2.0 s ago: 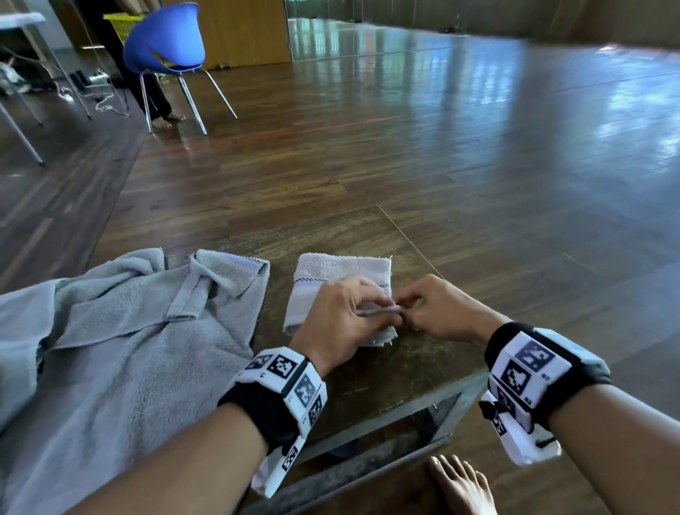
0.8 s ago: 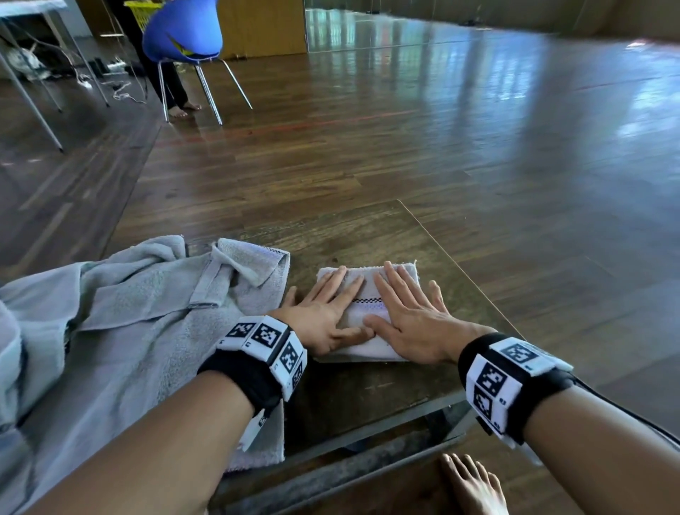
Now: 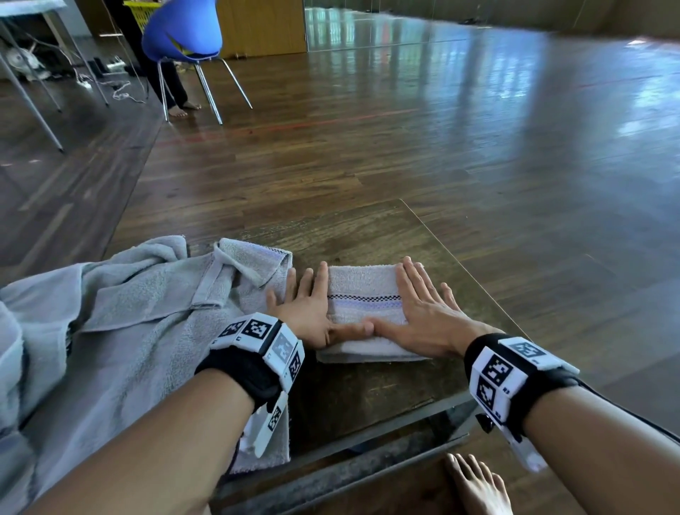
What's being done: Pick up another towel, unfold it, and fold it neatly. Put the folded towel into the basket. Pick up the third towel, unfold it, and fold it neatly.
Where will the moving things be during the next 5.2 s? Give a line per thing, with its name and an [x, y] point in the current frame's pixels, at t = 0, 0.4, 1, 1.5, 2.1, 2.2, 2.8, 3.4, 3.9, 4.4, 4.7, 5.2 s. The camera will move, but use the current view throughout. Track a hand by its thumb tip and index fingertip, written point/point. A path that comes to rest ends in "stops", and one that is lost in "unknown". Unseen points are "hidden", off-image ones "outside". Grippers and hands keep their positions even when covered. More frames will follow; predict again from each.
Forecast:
grey striped hand towel: [365, 310] [363, 298] outside hidden outside outside outside outside outside outside outside hidden
left hand: [373, 328]/[326, 266] [351, 267]/[335, 276] outside unknown
right hand: [362, 319]/[398, 265] [374, 273]/[405, 240] outside outside outside outside outside outside outside outside outside [189, 373]/[206, 372]

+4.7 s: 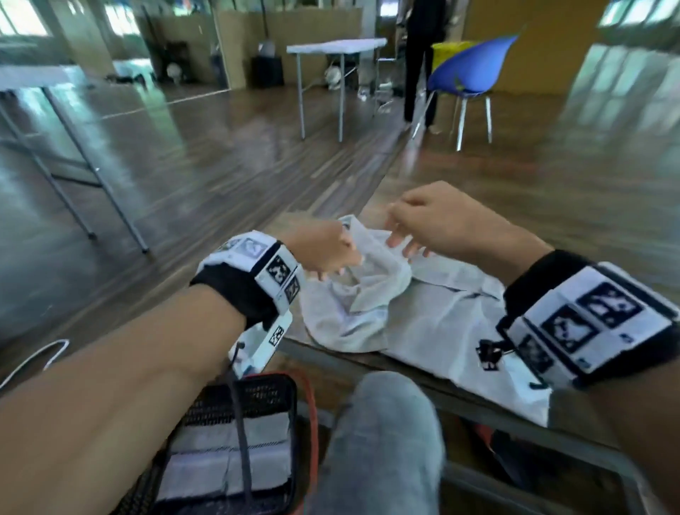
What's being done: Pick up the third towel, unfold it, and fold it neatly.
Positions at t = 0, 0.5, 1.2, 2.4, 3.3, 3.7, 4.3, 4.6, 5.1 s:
grey striped hand towel: [457, 313] [457, 313] [491, 319] [554, 321] [592, 307] [573, 339] [562, 326] [553, 332] [558, 362]
left hand: [360, 257]/[349, 269] [461, 316]/[447, 318] [484, 275]/[477, 282] [595, 287]/[611, 279] [609, 247]/[596, 234] [630, 285]/[583, 305] [520, 249]/[526, 259] [542, 258]/[523, 269] [574, 335]/[546, 334]
right hand: [390, 210]/[391, 235] [508, 333]/[513, 338] [516, 297]/[520, 305] [604, 295]/[578, 288] [668, 280]/[669, 271] [602, 305]/[664, 247] [679, 293]/[669, 302] [622, 321]/[627, 329] [606, 337]/[607, 346]

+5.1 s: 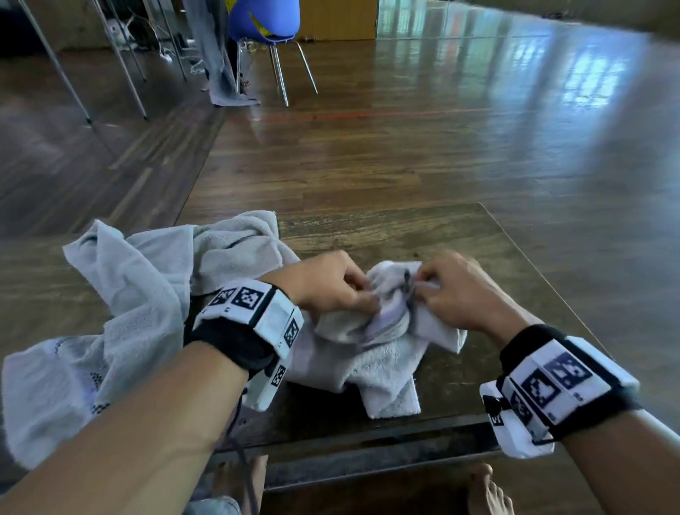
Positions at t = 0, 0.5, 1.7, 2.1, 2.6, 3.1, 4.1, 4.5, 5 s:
grey striped hand towel: [380, 331] [400, 328] [397, 159] [384, 186] [372, 246] [382, 263] [413, 334] [414, 329] [412, 325]
left hand: [381, 302]/[354, 311] [411, 302]/[394, 320] [342, 115]/[348, 123] [324, 167]/[323, 174] [306, 282]/[310, 288] [288, 291]/[254, 300] [309, 235]/[299, 253] [324, 233]/[322, 231] [404, 249]/[413, 231]
right hand: [415, 286]/[419, 296] [454, 321]/[447, 323] [481, 119]/[479, 114] [457, 170]/[453, 168] [449, 279]/[449, 278] [499, 265]/[505, 275] [484, 242]/[500, 253] [448, 246]/[453, 243] [420, 243]/[428, 242]

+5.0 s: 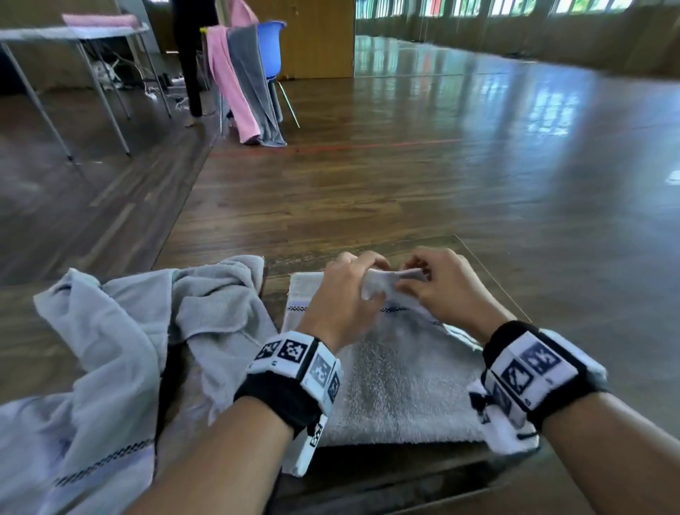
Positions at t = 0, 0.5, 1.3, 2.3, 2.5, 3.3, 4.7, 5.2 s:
grey striped hand towel: [393, 366] [401, 365] [392, 359] [393, 360] [394, 359] [394, 356] [416, 210] [431, 357]
left hand: [381, 290]/[390, 272] [405, 287]/[398, 289] [396, 268]/[394, 274] [390, 271]/[383, 273] [394, 270]/[385, 274] [369, 299]/[342, 309] [289, 109]/[294, 98] [318, 373]/[315, 373]
right hand: [398, 282]/[405, 282] [399, 293]/[408, 281] [405, 269]/[404, 260] [397, 273]/[395, 266] [393, 266]/[393, 265] [440, 251]/[440, 251] [579, 125]/[588, 115] [559, 360]/[558, 367]

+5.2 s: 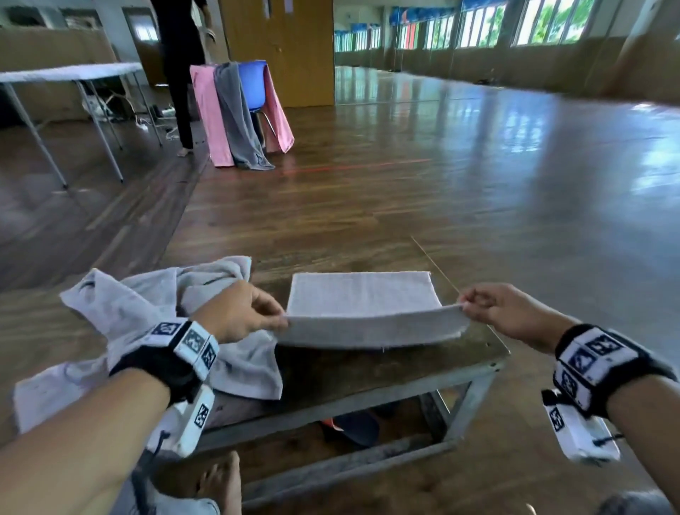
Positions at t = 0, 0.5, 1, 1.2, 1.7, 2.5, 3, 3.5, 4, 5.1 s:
grey striped hand towel: [370, 310] [364, 324] [363, 325] [363, 324] [354, 269] [353, 296] [351, 297] [355, 324] stops
left hand: [288, 324]/[286, 324] [292, 299]/[287, 303] [296, 299]/[292, 303] [295, 293]/[292, 297] [271, 284]/[279, 276] [273, 297]/[261, 308] [307, 305]/[312, 303] [355, 325]/[351, 303] [352, 334]/[342, 301] [331, 346]/[310, 296]
right hand: [462, 309]/[460, 313] [432, 282]/[430, 284] [421, 289]/[420, 293] [422, 287]/[422, 290] [438, 280]/[432, 276] [430, 299]/[443, 309] [384, 319]/[376, 308] [360, 320]/[352, 300] [357, 333]/[362, 302] [377, 327]/[415, 292]

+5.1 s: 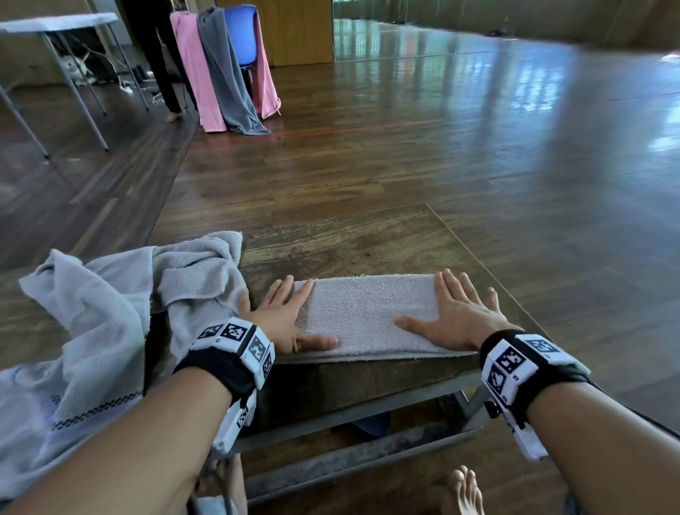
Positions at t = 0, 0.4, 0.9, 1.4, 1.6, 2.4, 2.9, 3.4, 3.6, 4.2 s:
grey striped hand towel: [372, 316] [365, 316] [361, 303] [356, 288] [363, 277] [354, 332] [357, 332] [364, 336] [367, 339] [373, 341]
left hand: [340, 342]/[312, 279] [328, 310]/[312, 279] [309, 313]/[299, 300] [296, 327]/[329, 316] [328, 292]/[331, 288] [321, 298]/[305, 301] [331, 291]/[315, 282] [370, 297]/[370, 289] [381, 296]/[379, 285] [391, 292]/[384, 289]
right hand: [395, 317]/[437, 272] [361, 333]/[377, 303] [372, 307]/[384, 289] [415, 329]/[374, 292] [403, 349]/[372, 288] [382, 306]/[386, 310] [388, 303]/[408, 287] [389, 288]/[393, 288] [381, 279]/[393, 285] [414, 290]/[404, 293]

